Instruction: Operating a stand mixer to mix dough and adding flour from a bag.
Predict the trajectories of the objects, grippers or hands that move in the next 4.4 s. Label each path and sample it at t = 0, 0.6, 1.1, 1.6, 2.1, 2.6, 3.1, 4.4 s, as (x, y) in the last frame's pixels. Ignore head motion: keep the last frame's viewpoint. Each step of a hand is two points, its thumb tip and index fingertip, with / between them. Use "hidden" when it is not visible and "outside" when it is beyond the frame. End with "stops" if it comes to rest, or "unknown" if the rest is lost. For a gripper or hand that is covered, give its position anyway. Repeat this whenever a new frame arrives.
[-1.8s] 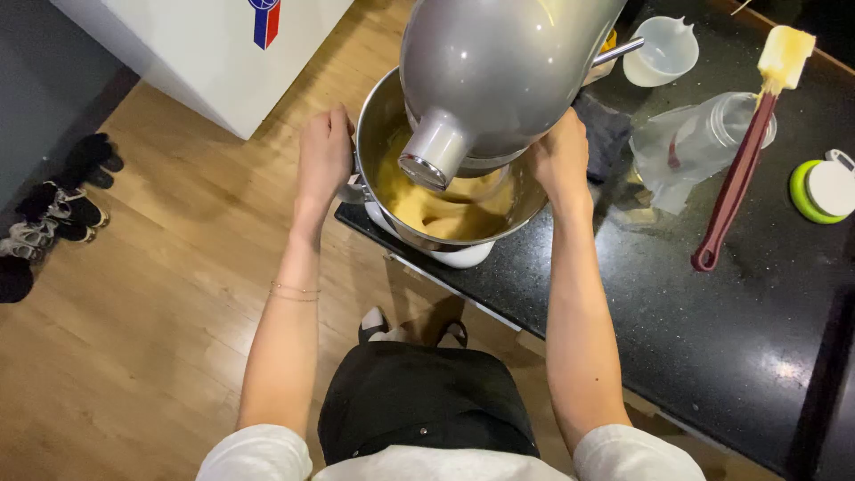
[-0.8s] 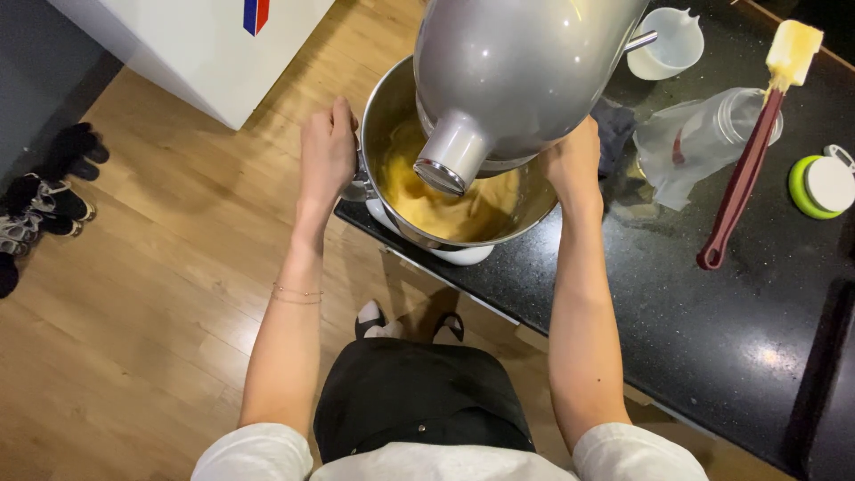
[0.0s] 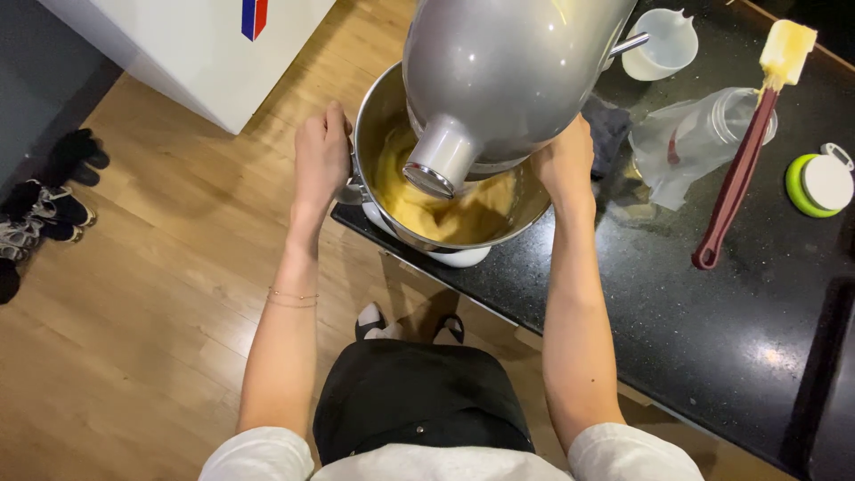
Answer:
right hand: (534, 130)/(544, 105) (560, 98)/(537, 99) (542, 89)/(535, 87) (536, 94)/(543, 83) (547, 83)/(534, 80) (542, 117)/(541, 106) (543, 109)/(542, 101) (551, 77)/(538, 74)

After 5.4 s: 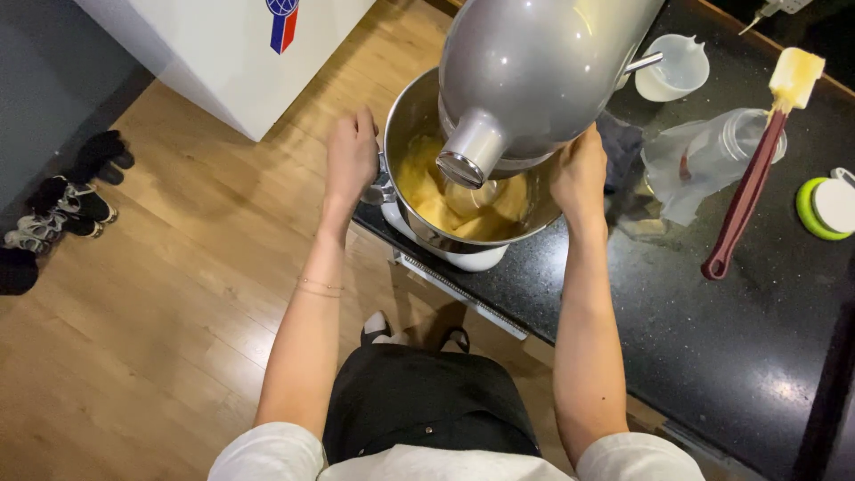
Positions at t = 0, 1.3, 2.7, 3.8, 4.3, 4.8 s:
right hand: (571, 135)/(569, 111) (565, 134)/(561, 123) (570, 134)/(564, 127) (560, 110)/(562, 99) stops

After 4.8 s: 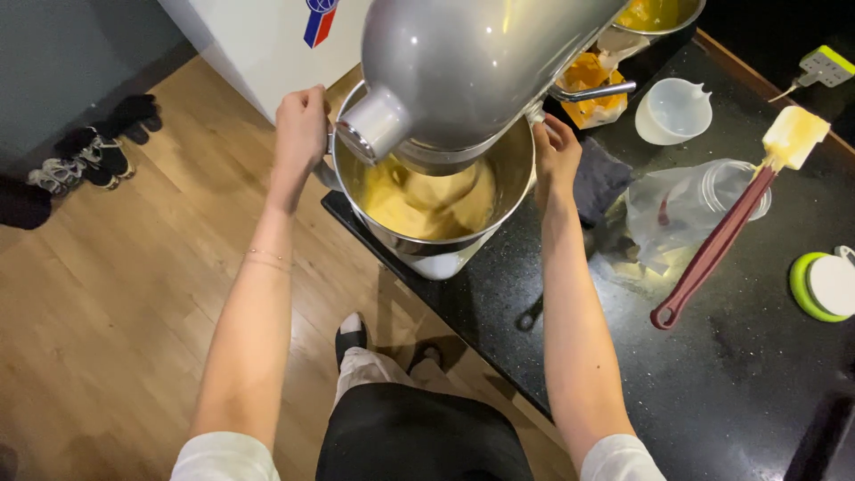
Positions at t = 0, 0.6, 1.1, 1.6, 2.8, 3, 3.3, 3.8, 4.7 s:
right hand: (538, 123)/(544, 115) (540, 116)/(541, 119) (545, 107)/(533, 102) (541, 123)/(533, 118) (527, 111)/(538, 98) (519, 116)/(532, 106) (533, 113)/(529, 106) (529, 116)/(526, 108) (527, 104)/(526, 99)

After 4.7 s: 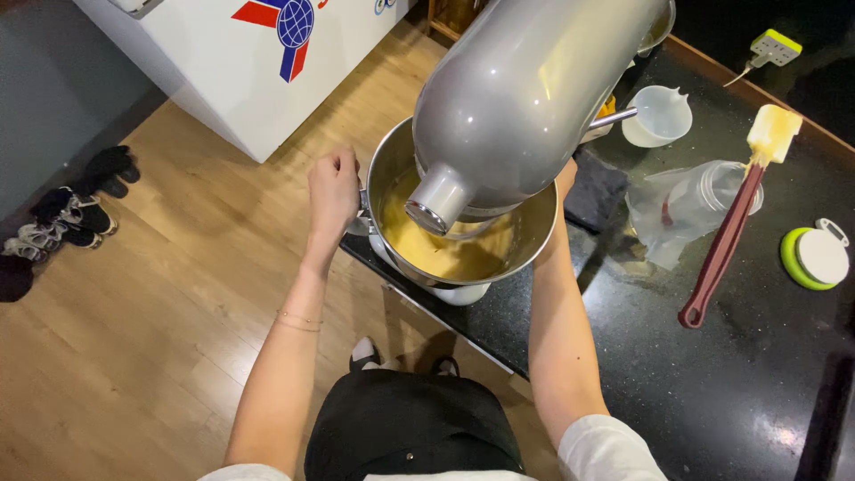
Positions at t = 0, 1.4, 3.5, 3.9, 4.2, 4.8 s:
spatula with dark red handle: (740, 206) (740, 206) (843, 278) (659, 349) (604, 226) (558, 196)
silver stand mixer head: (514, 104) (514, 104) hidden (568, 81) stops
right hand: (544, 137)/(540, 131) (533, 149)/(536, 145) (802, 327)/(795, 318) (775, 459)/(773, 454) (626, 249)/(641, 237) (560, 196)/(556, 172)

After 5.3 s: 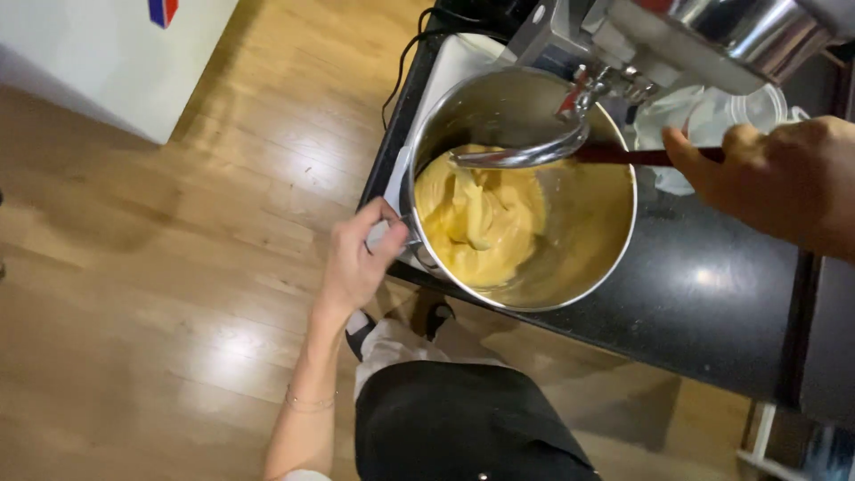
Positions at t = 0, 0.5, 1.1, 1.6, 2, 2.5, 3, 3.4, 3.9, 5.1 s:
spatula with dark red handle: (635, 156) (626, 279) (522, 301) (500, 278) (602, 373) (734, 280) (706, 258) (755, 282) (627, 400) (753, 162)
left hand: (405, 226)/(395, 229) (415, 259)/(388, 226) (416, 262)/(394, 236) (431, 271)/(395, 247) (568, 126)/(539, 120) (538, 120)/(523, 122) (430, 189)/(426, 121) (388, 190)/(386, 175) (289, 236)/(301, 219) (5, 97)/(15, 90)
right hand: (701, 172)/(670, 130) (683, 275)/(687, 271) (540, 316)/(502, 324) (491, 283)/(450, 252) (536, 349)/(513, 337) (641, 275)/(594, 274) (772, 265)/(686, 273) (816, 351)/(739, 318) (598, 366)/(564, 348) (729, 159)/(760, 182)

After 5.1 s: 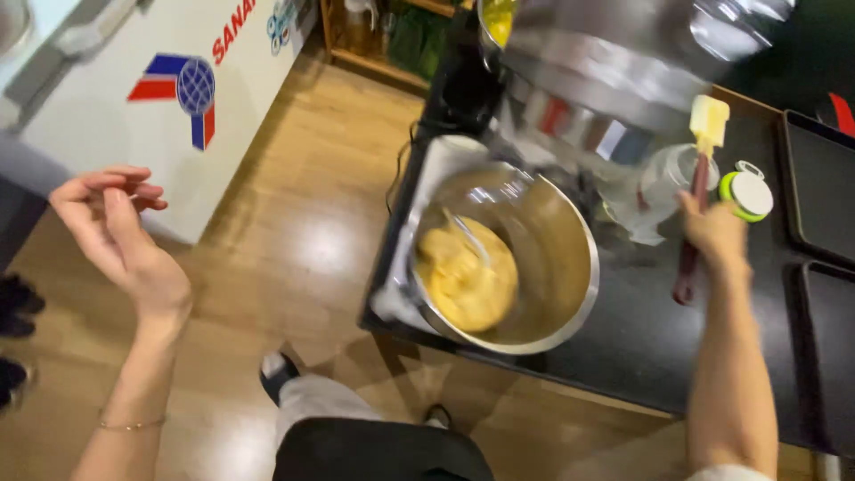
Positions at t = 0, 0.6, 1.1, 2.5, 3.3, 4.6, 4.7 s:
spatula with dark red handle: (699, 198) hidden hidden hidden (592, 174) hidden hidden
white and red flour bag: hidden outside outside outside (526, 398) (547, 422) (557, 416)
left hand: (124, 200)/(128, 195) outside outside outside (435, 147)/(431, 163) (424, 195)/(427, 195) (423, 195)/(426, 195)
right hand: (681, 197)/(716, 215) outside outside (367, 127)/(346, 99) (654, 480)/outside (687, 355)/(736, 356) (688, 352)/(737, 352)

